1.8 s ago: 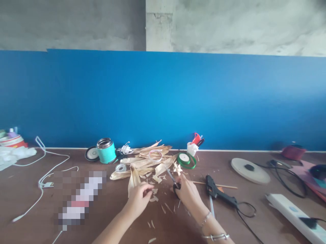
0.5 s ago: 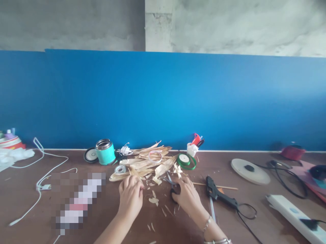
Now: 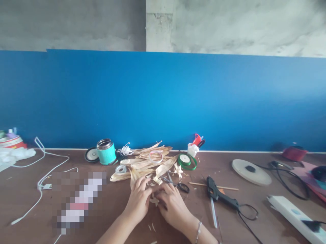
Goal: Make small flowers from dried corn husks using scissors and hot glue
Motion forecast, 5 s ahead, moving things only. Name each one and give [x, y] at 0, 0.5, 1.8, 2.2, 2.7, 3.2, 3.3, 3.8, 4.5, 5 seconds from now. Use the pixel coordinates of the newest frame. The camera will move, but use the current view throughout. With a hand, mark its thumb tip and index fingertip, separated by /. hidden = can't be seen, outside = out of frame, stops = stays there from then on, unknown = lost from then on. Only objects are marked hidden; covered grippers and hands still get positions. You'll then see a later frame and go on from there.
black-handled scissors: [177, 185] [177, 185] [177, 185] [174, 185] [176, 185] [158, 199] stops
small corn husk petal: [154, 201] [155, 194] [152, 186] [145, 180] [143, 177] [150, 184] stops
left hand: [145, 195]/[157, 190] [149, 193]/[153, 195] [153, 186]/[153, 190] [147, 181]/[145, 183] [143, 177]/[143, 180] [148, 182]/[149, 184] [149, 183]/[149, 185] stops
right hand: [163, 204]/[156, 202] [163, 193]/[160, 198] [172, 188]/[169, 186] [182, 195]/[178, 182] [180, 191]/[177, 181] [152, 205]/[154, 199] [153, 206]/[154, 200] [151, 206]/[153, 200] stops

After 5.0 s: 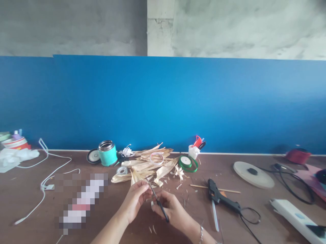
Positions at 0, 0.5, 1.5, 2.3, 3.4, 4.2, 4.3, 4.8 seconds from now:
black-handled scissors: [158, 201] [159, 201] [177, 189] stops
small corn husk petal: [150, 186] [150, 188] [154, 193] hidden hidden hidden hidden hidden
left hand: [150, 186]/[148, 188] [150, 186]/[147, 190] [152, 194]/[153, 192] [144, 196]/[153, 198] [141, 188]/[148, 183] [142, 185]/[148, 185] [141, 179]/[144, 183] [154, 199]/[157, 205]
right hand: [152, 207]/[154, 205] [152, 209]/[153, 206] [181, 196]/[180, 189] [166, 196]/[158, 189] [175, 192]/[165, 184] [183, 195]/[179, 186] stops

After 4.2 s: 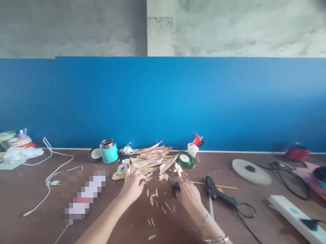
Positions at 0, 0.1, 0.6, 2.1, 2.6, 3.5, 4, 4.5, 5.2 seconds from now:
thin corn husk strip: hidden hidden hidden hidden hidden hidden [152, 176] [161, 179] [166, 180]
left hand: [141, 181]/[148, 181] [141, 176]/[144, 179] [153, 195]/[157, 200] [150, 186]/[152, 191] [139, 173]/[138, 179] [134, 175]/[138, 173] [147, 178]/[152, 175] [157, 179]/[160, 181] [164, 181]/[162, 186]
right hand: [182, 191]/[178, 183] [183, 192]/[178, 182] [183, 191]/[178, 184] [160, 196]/[159, 196] [169, 193]/[161, 193] [175, 181]/[173, 185] [173, 184]/[170, 188] [168, 183]/[165, 179] [170, 177]/[168, 180]

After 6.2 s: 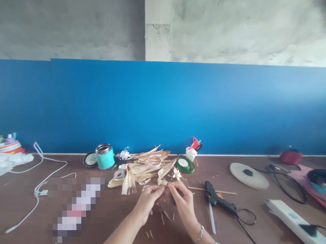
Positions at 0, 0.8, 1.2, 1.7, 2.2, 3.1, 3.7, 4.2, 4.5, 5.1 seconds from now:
thin corn husk strip: [166, 186] [159, 192] [161, 192] [163, 191] [166, 197] [162, 191] [162, 187] stops
left hand: [166, 187]/[168, 192] [164, 191]/[157, 198] [163, 193]/[159, 196] [163, 192]/[161, 195] [167, 198]/[169, 201] [160, 192]/[161, 193] [161, 190]/[161, 195] [160, 191]/[161, 195] [160, 189]/[159, 193] [160, 196]/[166, 190]
right hand: [170, 186]/[168, 189] [162, 199]/[160, 204] [162, 197]/[161, 200] [164, 190]/[167, 196] [163, 199]/[166, 205] [163, 190]/[165, 196] [161, 194]/[161, 186] [166, 195]/[164, 198] [166, 193]/[166, 196] [164, 191]/[166, 192]

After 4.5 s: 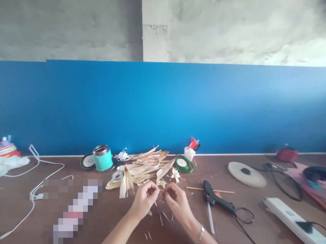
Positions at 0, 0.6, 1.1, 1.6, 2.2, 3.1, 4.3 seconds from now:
left hand: [158, 190]/[158, 194] [159, 196]/[165, 190] [160, 192]/[162, 193] [157, 190]/[159, 190] [160, 192]/[163, 189] [158, 191]/[161, 193] [159, 190]/[161, 193]

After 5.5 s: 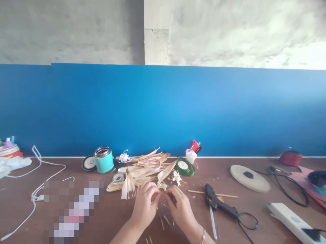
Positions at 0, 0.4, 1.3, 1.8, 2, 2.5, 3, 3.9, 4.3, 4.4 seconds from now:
left hand: [159, 192]/[160, 196] [160, 194]/[163, 191] [159, 193]/[162, 196] [160, 193]/[162, 194] [161, 192]/[162, 195] [159, 188]/[161, 191] [164, 196]/[163, 200] [165, 194]/[164, 204] [164, 195]/[166, 201] [165, 198]/[166, 199]
right hand: [168, 194]/[165, 197] [168, 194]/[164, 197] [168, 194]/[164, 197] [168, 194]/[165, 197] [166, 194]/[164, 198] [168, 192]/[165, 189] [165, 193]/[162, 196] [168, 191]/[168, 198] stops

